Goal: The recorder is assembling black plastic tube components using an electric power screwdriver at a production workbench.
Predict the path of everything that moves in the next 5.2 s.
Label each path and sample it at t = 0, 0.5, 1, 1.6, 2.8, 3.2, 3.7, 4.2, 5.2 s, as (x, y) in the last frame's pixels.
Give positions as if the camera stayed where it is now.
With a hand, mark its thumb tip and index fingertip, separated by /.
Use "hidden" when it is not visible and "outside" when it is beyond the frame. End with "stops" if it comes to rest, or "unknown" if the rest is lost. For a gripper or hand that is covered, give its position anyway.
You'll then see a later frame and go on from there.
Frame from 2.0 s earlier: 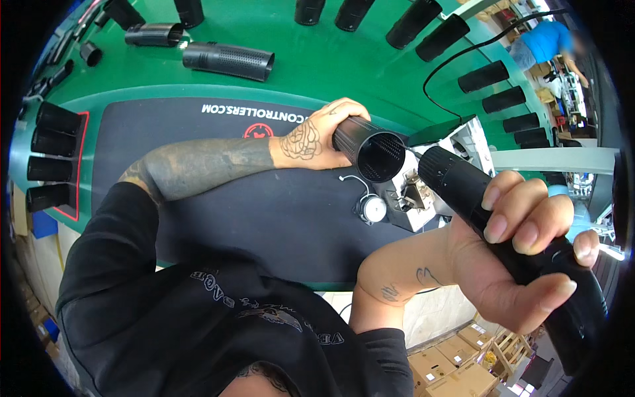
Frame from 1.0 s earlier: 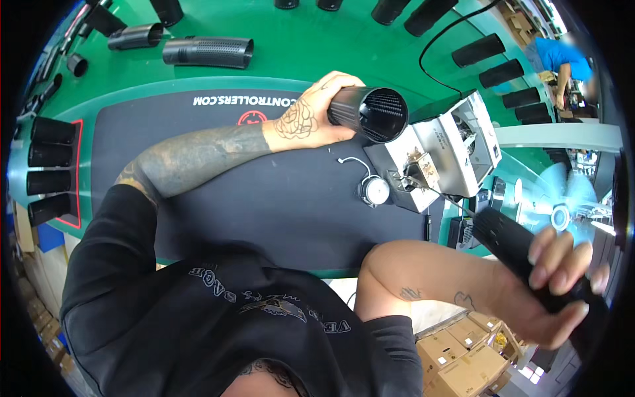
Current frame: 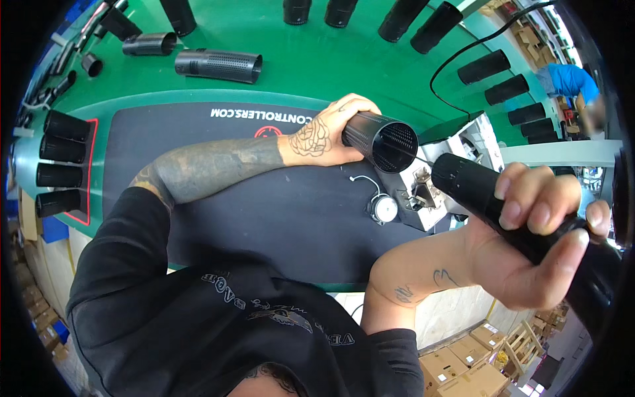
black electric screwdriver: (526, 223) (521, 209) (544, 281) (525, 334) (523, 288) (541, 270) (524, 330) (523, 229) (561, 224)
black perforated plastic tube: (381, 141) (378, 138) (377, 145) (373, 144) (373, 126) (379, 137) (369, 135) (371, 132) (381, 131)
left hand: (363, 150)/(379, 114) (362, 148)/(377, 112) (363, 150)/(378, 111) (365, 152)/(372, 113) (364, 140)/(370, 99) (365, 146)/(372, 103) (368, 148)/(371, 108) stops
right hand: (576, 267)/(596, 218) (571, 250)/(585, 205) (574, 333)/(590, 290) unknown

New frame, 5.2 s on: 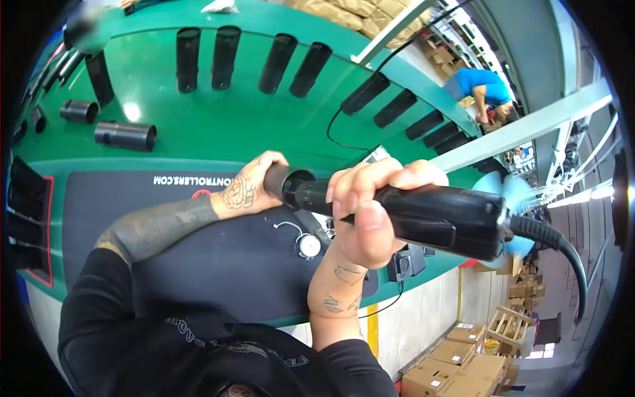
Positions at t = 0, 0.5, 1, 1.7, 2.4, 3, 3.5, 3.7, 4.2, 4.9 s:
black electric screwdriver: (407, 208) (404, 202) (414, 197) (454, 259) (449, 264) (464, 304) (404, 242) (389, 229) (383, 224) (382, 226)
black perforated plastic tube: (286, 184) (286, 172) (289, 180) (206, 143) (148, 141) stops
black perforated plastic tube: (225, 58) (225, 58) (225, 58) (225, 58) (203, 71) (302, 203) (300, 199) stops
left hand: (285, 198)/(285, 165) (285, 190)/(287, 157) (287, 197)/(292, 162) (188, 155)/(199, 127) (228, 53)/(223, 56) (291, 209)/(299, 178) stops
right hand: (360, 207)/(410, 170) (335, 203)/(389, 177) (348, 192)/(394, 169) (504, 302)/(507, 266) (495, 294)/(504, 250) (509, 339)/(519, 297) (455, 309)/(465, 254) (419, 285)/(447, 216) (408, 267)/(433, 204) (384, 274)/(416, 213)

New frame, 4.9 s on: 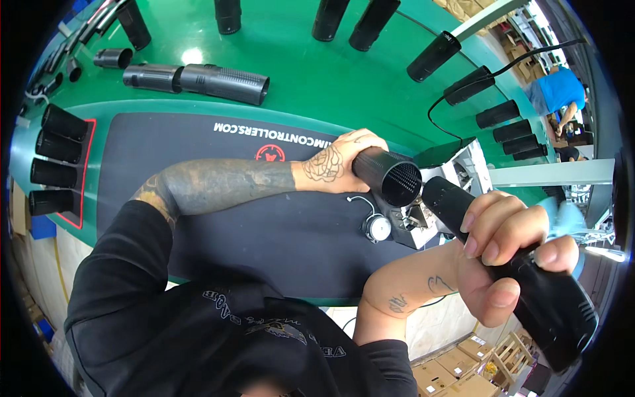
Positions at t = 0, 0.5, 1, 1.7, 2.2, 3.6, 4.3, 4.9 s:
black electric screwdriver: (511, 260) (511, 278) (526, 273) hidden hidden (521, 327) (521, 249) (520, 233)
black perforated plastic tube: (387, 176) (383, 165) (387, 127) (293, 138) (293, 138) (389, 136) (386, 164) (387, 163)
left hand: (372, 187)/(387, 152) (369, 178)/(382, 144) (392, 159)/(388, 98) outside/(476, 381) (495, 383)/(516, 349) (373, 172)/(383, 126) (369, 175)/(390, 144) (371, 178)/(389, 140)
right hand: (493, 315)/(549, 259) (518, 371)/(559, 324) (565, 303)/(576, 261) (577, 345)/(590, 291) unknown

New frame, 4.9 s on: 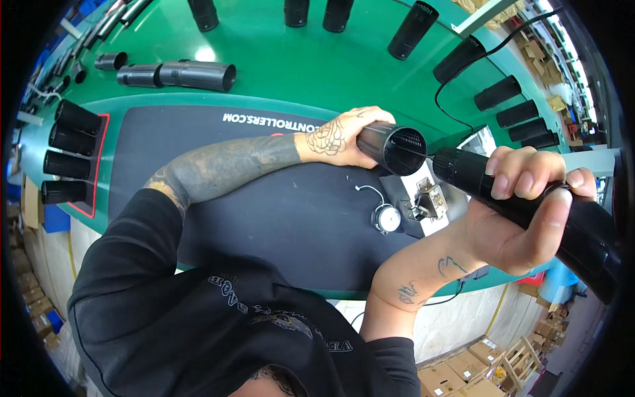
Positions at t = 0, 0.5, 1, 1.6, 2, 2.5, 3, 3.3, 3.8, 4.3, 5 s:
black electric screwdriver: (531, 208) (535, 291) (533, 325) (519, 217) (514, 214) (513, 200) (531, 327) (535, 261) (533, 315) (511, 232) (503, 205)
black perforated plastic tube: (392, 147) (387, 146) (384, 149) (385, 140) (385, 140) (385, 135) (389, 116) (388, 138) (380, 139) (379, 138) (380, 125)
left hand: (378, 165)/(395, 125) (377, 156)/(392, 120) (378, 157)/(389, 121) (378, 154)/(386, 116) (378, 153)/(386, 116) (379, 154)/(387, 113) (379, 145)/(382, 104) (375, 150)/(384, 110) (377, 152)/(386, 115) (374, 150)/(383, 113) (383, 150)/(387, 109)
right hand: (560, 217)/(578, 183) (564, 355)/(587, 296) unknown

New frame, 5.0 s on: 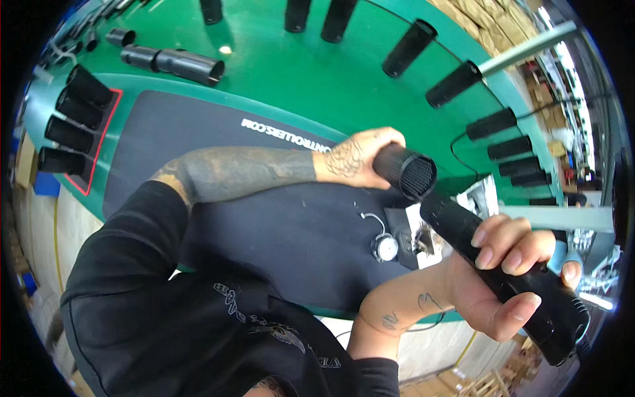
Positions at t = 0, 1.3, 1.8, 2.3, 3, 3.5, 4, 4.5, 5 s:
black electric screwdriver: (501, 268) (526, 315) (518, 307) (505, 351) (506, 355) (506, 354) (505, 353) (514, 291) (513, 275)
black perforated plastic tube: (405, 171) (276, 34) stops
black perforated plastic tube: (337, 19) (424, 91) (411, 197) (406, 200) (406, 199) (406, 199) (406, 199) (401, 190) (403, 190)
left hand: (393, 184)/(405, 148) (417, 116)/(407, 81) (385, 199)/(408, 169) (389, 203)/(410, 173) (413, 235)/(433, 213) (413, 234)/(423, 218) (402, 243)/(427, 218) (387, 204)/(413, 172) (389, 205)/(412, 173)
right hand: (525, 325)/(575, 273) (542, 353)/(583, 315) (557, 331)/(545, 309) outside/(551, 370) unknown

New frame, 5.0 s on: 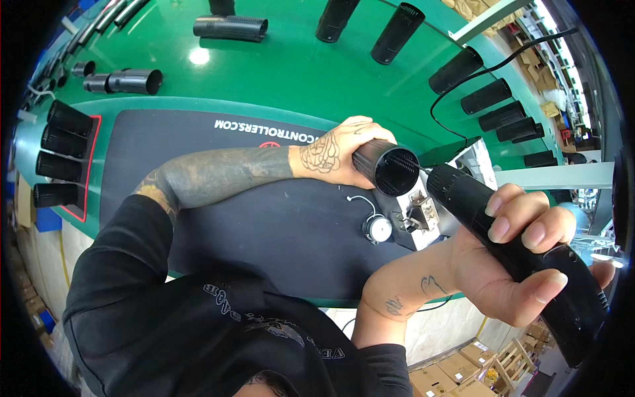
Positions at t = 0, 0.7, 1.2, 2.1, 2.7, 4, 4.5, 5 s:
black electric screwdriver: (516, 248) (522, 327) (525, 282) (519, 325) (526, 260) (538, 310) (512, 373) (523, 291)
black perforated plastic tube: (386, 167) (392, 142) (398, 151) (389, 164) (389, 160) (356, 160) (374, 148) (370, 172)
left hand: (375, 184)/(393, 146) (375, 170)/(390, 126) (382, 173)/(395, 133) (377, 174)/(394, 142) (376, 175)/(394, 139) (353, 170)/(362, 129) (362, 166)/(370, 125) (361, 184)/(378, 143)

